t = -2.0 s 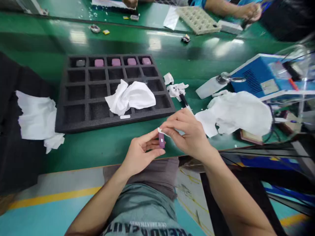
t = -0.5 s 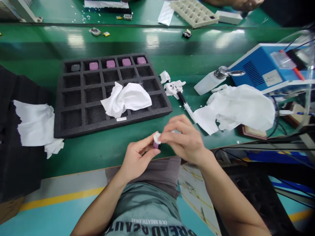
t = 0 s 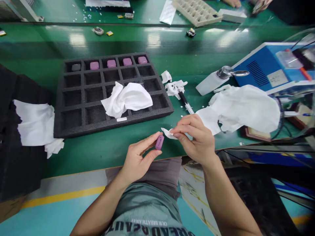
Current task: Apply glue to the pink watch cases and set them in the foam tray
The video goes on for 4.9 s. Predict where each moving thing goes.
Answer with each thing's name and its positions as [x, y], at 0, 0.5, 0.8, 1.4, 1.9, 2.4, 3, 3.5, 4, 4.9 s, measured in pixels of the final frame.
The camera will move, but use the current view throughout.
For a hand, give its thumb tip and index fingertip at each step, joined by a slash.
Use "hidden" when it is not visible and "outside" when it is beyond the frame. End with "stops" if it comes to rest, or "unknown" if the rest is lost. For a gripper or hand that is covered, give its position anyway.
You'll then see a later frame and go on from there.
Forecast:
pink watch case: [159, 142] [156, 143] [157, 143] [155, 146] [158, 138] [160, 144] [156, 137] [157, 139] [157, 145] [157, 143]
small white wipe: [169, 134] [160, 137] [163, 141] [160, 140] [157, 144] [164, 141] [226, 66] [214, 84] [160, 140] [217, 93]
left hand: [163, 151]/[163, 133] [161, 151]/[160, 132] [163, 153]/[160, 133] [161, 155]/[159, 134] [162, 153]/[160, 132] [162, 153]/[163, 135] [158, 147]/[154, 129] [160, 150]/[156, 130] [162, 153]/[159, 132] [161, 152]/[157, 133]
right hand: [174, 132]/[170, 135] [163, 135]/[159, 138] [164, 135]/[160, 138] [165, 137]/[159, 141] [163, 144]/[157, 149] [170, 139]/[165, 144] [226, 66]/[224, 68] [218, 81]/[216, 81] [162, 137]/[158, 141] [221, 85]/[214, 87]

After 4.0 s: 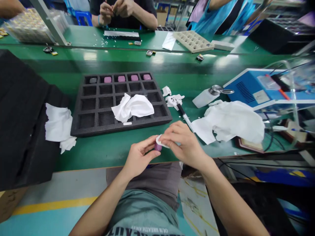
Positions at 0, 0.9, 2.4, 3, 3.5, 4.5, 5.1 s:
small white wipe: [160, 141] [208, 105] [158, 134] [159, 136] [168, 133] [159, 132] [157, 135]
left hand: [162, 153]/[160, 135] [161, 152]/[158, 135] [161, 151]/[157, 134] [161, 154]/[158, 136] [160, 153]/[159, 136] [160, 151]/[157, 133] [156, 145]/[156, 135]
right hand: [162, 138]/[159, 142] [210, 99]/[205, 100] [160, 138]/[159, 141] [161, 138]/[159, 141] [170, 132]/[167, 135] [161, 131]/[159, 133] [160, 135]/[157, 135]

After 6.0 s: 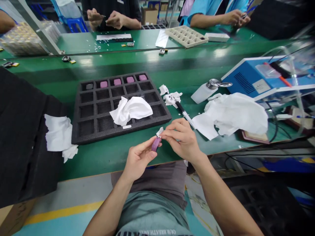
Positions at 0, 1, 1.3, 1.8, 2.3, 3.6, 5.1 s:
small white wipe: [160, 132] [160, 139] [160, 141] [169, 137] [166, 134] [164, 135] [161, 142]
right hand: [161, 137]/[158, 139] [161, 138]/[159, 139] [164, 140]/[161, 142] [170, 137]/[167, 139] [168, 131]/[165, 134] [168, 136]/[164, 139] [164, 144]/[162, 145]

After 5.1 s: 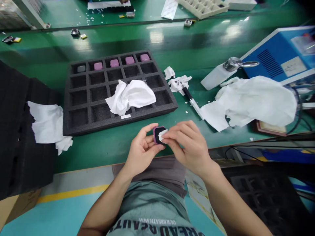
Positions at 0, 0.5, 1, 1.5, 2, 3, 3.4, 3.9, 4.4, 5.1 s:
pink watch case: [159, 136] [161, 136] [162, 136] [163, 137] [164, 138] [145, 128] [145, 127] [146, 128] [148, 130] [148, 131]
small white wipe: [163, 135] [169, 129] [160, 141] [188, 132] [172, 115] [160, 100] stops
clear protective film: hidden hidden hidden hidden hidden [139, 77] [138, 77] [136, 80] [148, 130] [149, 131]
left hand: [166, 146]/[158, 126] [168, 146]/[159, 126] [170, 149]/[163, 130] [169, 147]/[160, 129] [171, 147]/[161, 131] [151, 136]/[140, 118] [151, 137]/[142, 118] [152, 136]/[143, 118] [155, 140]/[146, 120] [153, 136]/[147, 119]
right hand: [166, 136]/[164, 138] [173, 126]/[170, 129] [165, 142]/[162, 148] [192, 135]/[191, 137] [174, 115]/[172, 118] [138, 74]/[143, 76] [141, 74]/[144, 76] [138, 77]/[137, 77] [149, 127]/[154, 131] [148, 126]/[152, 131]

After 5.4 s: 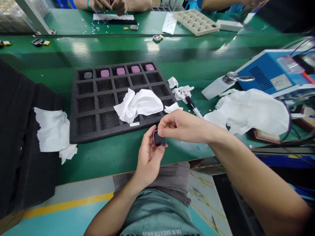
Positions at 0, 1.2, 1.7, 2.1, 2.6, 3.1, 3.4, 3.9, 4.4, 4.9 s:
pink watch case: [159, 138] [266, 158] outside hidden hidden hidden hidden hidden hidden hidden
pink watch case: [150, 67] [150, 67] [150, 67] [150, 67] [141, 70] [161, 79] [176, 86] [153, 129] [146, 136] [153, 128]
crumpled white cloth: [138, 105] [138, 105] [138, 105] [138, 105] [136, 109] [137, 108] [114, 95] [111, 102] stops
clear protective film: hidden hidden hidden hidden hidden hidden hidden [156, 129] [149, 136] [166, 96]
left hand: [165, 144]/[157, 127] [180, 138]/[177, 129] unknown
right hand: [161, 134]/[165, 140] [269, 157]/[261, 155] outside unknown

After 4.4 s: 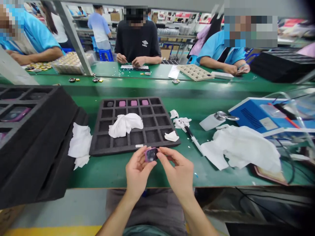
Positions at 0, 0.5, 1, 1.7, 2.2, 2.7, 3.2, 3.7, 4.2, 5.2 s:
pink watch case: [151, 155] [158, 148] [165, 150] [169, 149] [171, 154] [172, 153] [164, 153] [164, 149] stops
black glue syringe: [193, 138] [193, 138] [193, 138] [212, 122] [206, 110] [215, 110] [212, 113] [191, 130] stops
clear protective film: [153, 154] [169, 124] hidden hidden hidden hidden [168, 127] stops
left hand: [156, 161]/[147, 149] [163, 154]/[154, 145] [157, 148]/[157, 146] [159, 152]/[158, 142] [166, 160]/[156, 142] [169, 161]/[158, 146] stops
right hand: [160, 153]/[159, 150] [173, 123]/[175, 117] [201, 137]/[203, 135] [226, 122]/[224, 117] [208, 101]/[205, 102] [220, 105]/[213, 103] [228, 106]/[221, 102] [213, 113]/[206, 135] [215, 118]/[205, 138] [210, 116]/[205, 137]

